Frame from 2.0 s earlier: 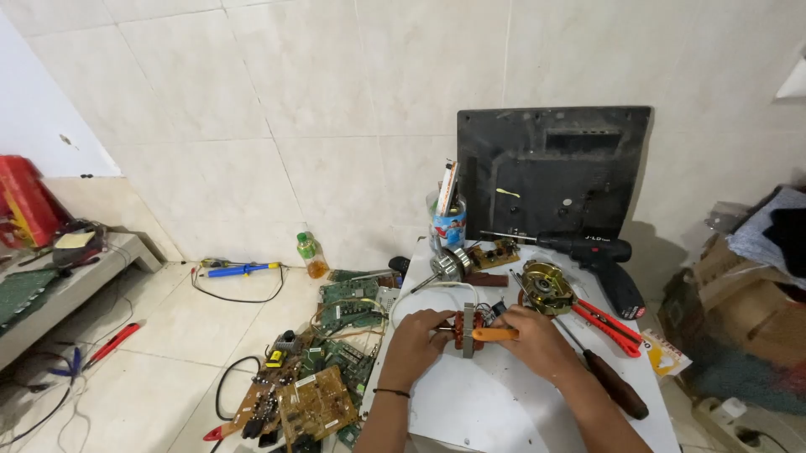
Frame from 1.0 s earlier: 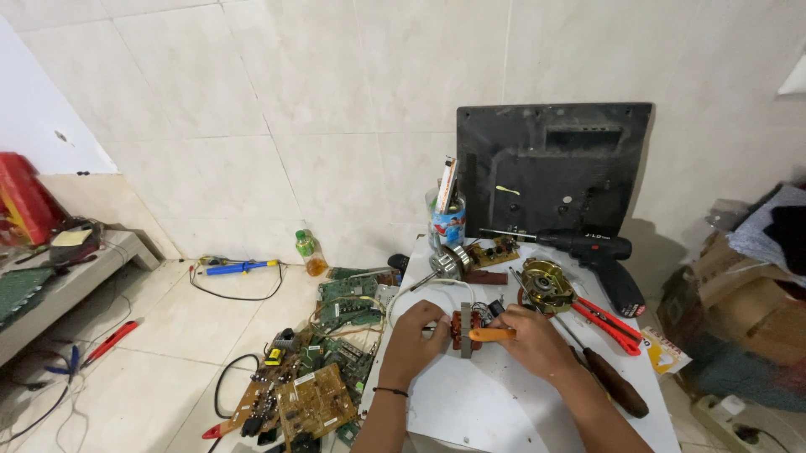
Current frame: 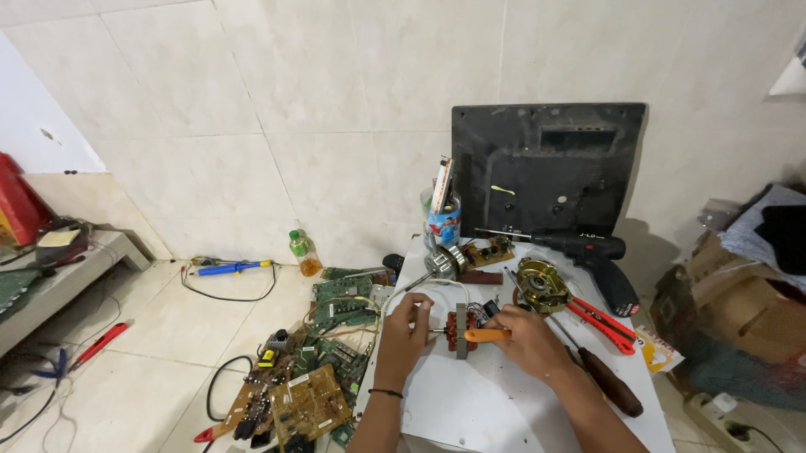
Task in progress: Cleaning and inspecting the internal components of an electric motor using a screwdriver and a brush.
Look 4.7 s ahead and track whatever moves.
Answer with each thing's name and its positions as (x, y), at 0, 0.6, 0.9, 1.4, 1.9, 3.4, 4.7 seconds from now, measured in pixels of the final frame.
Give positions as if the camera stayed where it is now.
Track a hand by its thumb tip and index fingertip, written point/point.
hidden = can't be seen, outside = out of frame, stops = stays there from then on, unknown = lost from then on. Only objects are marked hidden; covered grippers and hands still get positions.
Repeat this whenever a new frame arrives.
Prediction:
orange-handled paintbrush: (501, 335) (501, 335) (501, 335) (501, 336) (499, 337) (527, 309) (518, 313)
left hand: (429, 307)/(432, 306) (424, 307)/(433, 307) (426, 308)/(432, 302) (436, 312)/(436, 290) (438, 314)/(438, 306) (470, 352)/(452, 299) (469, 355)/(452, 299)
right hand: (496, 338)/(491, 333) (494, 338)/(492, 335) (494, 339)/(492, 335) (493, 340)/(491, 338) (503, 340)/(492, 333) (513, 300)/(499, 312) (502, 304)/(488, 314)

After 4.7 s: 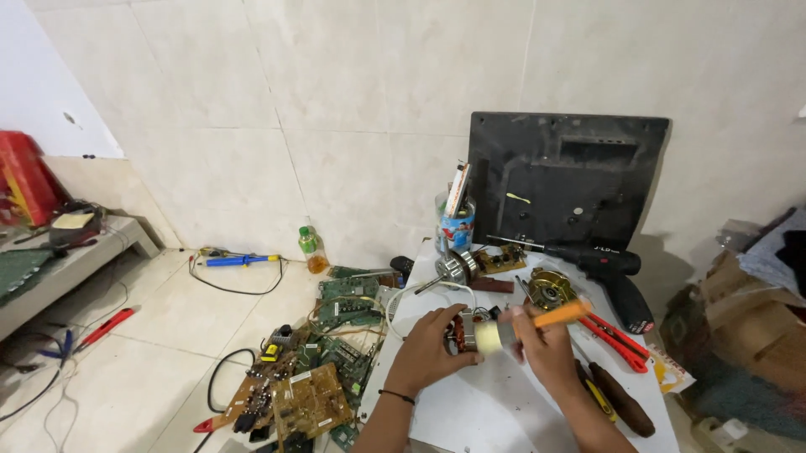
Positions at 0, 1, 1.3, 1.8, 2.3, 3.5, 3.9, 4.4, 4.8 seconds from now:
orange-handled paintbrush: (531, 323) (510, 335) (510, 337) (549, 315) (540, 319) (559, 309) (522, 335) (508, 342) (512, 338)
left hand: (480, 363)/(465, 305) (472, 354)/(466, 306) (473, 354)/(467, 308) (476, 359)/(466, 304) (481, 364)/(468, 307) (458, 361)/(457, 331) (448, 345)/(450, 337) stops
right hand: (516, 314)/(501, 323) (480, 346)/(482, 338) (479, 348)/(481, 344) (553, 301)/(518, 307) (519, 310)/(507, 308) (535, 305)/(533, 308) (503, 350)/(507, 344) (507, 347)/(509, 353) (500, 346)/(511, 348)

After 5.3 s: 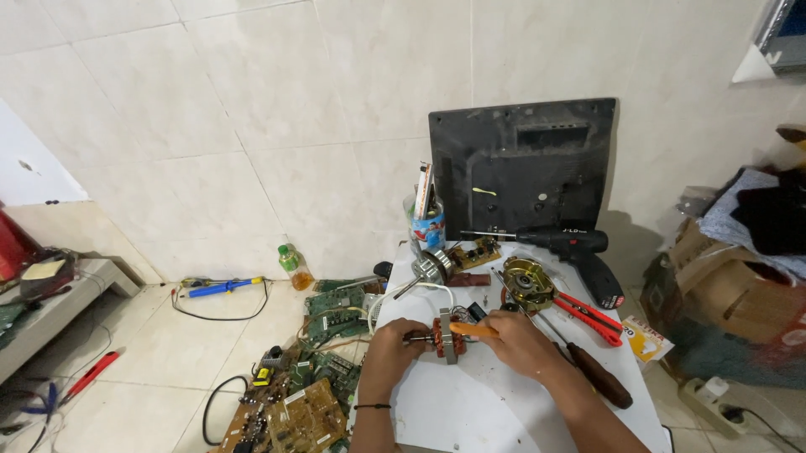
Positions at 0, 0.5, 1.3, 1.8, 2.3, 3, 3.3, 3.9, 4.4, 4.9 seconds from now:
electric motor with copper windings and wires: (447, 337) (449, 338) (448, 339) (446, 338) (440, 340) (434, 331) (429, 330) stops
orange-handled paintbrush: (485, 332) (488, 332) (488, 334) (488, 337) (481, 341) (522, 322) (534, 312) (506, 342) (494, 347) (491, 349)
left hand: (428, 351)/(427, 332) (425, 348)/(417, 342) (428, 350)/(426, 337) (430, 355)/(427, 333) (461, 384)/(435, 307) (462, 355)/(436, 312) (458, 354)/(431, 307) (447, 341)/(424, 304) (452, 349)/(430, 307) (452, 350)/(426, 302)
right hand: (481, 333)/(484, 342) (479, 342)/(487, 338) (481, 339)/(487, 340) (473, 339)/(481, 341) (488, 344)/(477, 333) (507, 302)/(491, 308) (528, 289)/(503, 293) (471, 330)/(474, 312) (470, 326)/(468, 318) (466, 331)/(471, 327)

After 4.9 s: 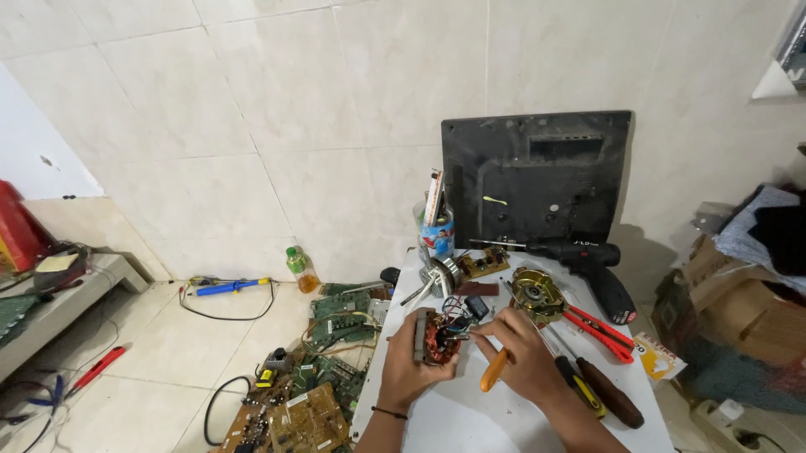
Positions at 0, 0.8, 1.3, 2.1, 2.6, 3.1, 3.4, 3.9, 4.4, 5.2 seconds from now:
orange-handled paintbrush: (500, 361) (519, 336) (526, 329) (523, 329) (546, 318) (544, 315) (517, 320) (522, 317) (489, 336) (507, 322)
right hand: (475, 341)/(480, 338) (494, 327)/(479, 321) (503, 313)/(486, 314) (499, 314)/(484, 321) (535, 298)/(508, 306) (532, 296)/(506, 310) (499, 315)/(514, 358) (510, 307)/(515, 338) (483, 348)/(491, 340) (492, 335)/(491, 319)

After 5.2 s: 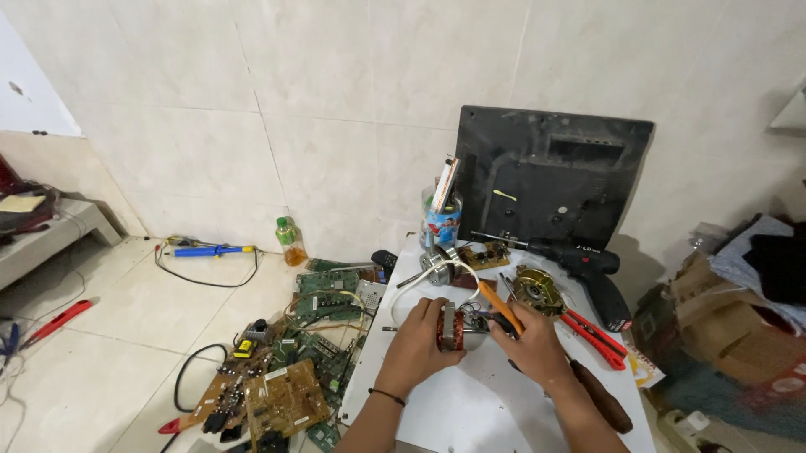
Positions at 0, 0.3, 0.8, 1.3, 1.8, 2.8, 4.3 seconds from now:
orange-handled paintbrush: (509, 317) (510, 313) (514, 299) (516, 292) (505, 293) (505, 294) (542, 282)
left hand: (461, 357)/(447, 303) (475, 358)/(449, 297) (461, 306)/(477, 296) (461, 317)/(464, 304) (472, 313)/(471, 304) (469, 306)/(466, 297) (467, 308)/(468, 300)
right hand: (493, 328)/(493, 313) (489, 326)/(492, 319) (493, 320)/(489, 325) (495, 318)/(490, 323) (487, 321)/(485, 324) (485, 322)/(481, 313) (532, 294)/(525, 295)

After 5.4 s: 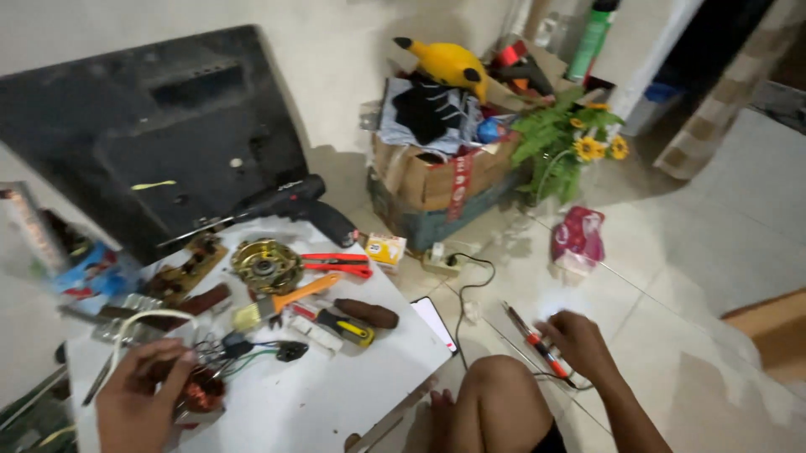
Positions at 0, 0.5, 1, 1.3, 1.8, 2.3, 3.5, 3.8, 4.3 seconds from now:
electric motor with copper windings and wires: (195, 396) (251, 362) (333, 339) (347, 339) (356, 339) stops
soldering iron with orange collar: (538, 342) (570, 366) (554, 345) (544, 331) (468, 373) (453, 371) (445, 372) stops
left hand: (189, 362)/(178, 349) (247, 339)/(238, 325) (344, 309)/(338, 291) (357, 310)/(353, 295) (368, 310)/(366, 296) stops
right hand: (539, 324)/(546, 340) (570, 371)/(574, 384) (624, 373)/(610, 362) (554, 354)/(539, 334) (477, 394)/(479, 385) (462, 392)/(465, 382) (453, 396)/(456, 385) stops

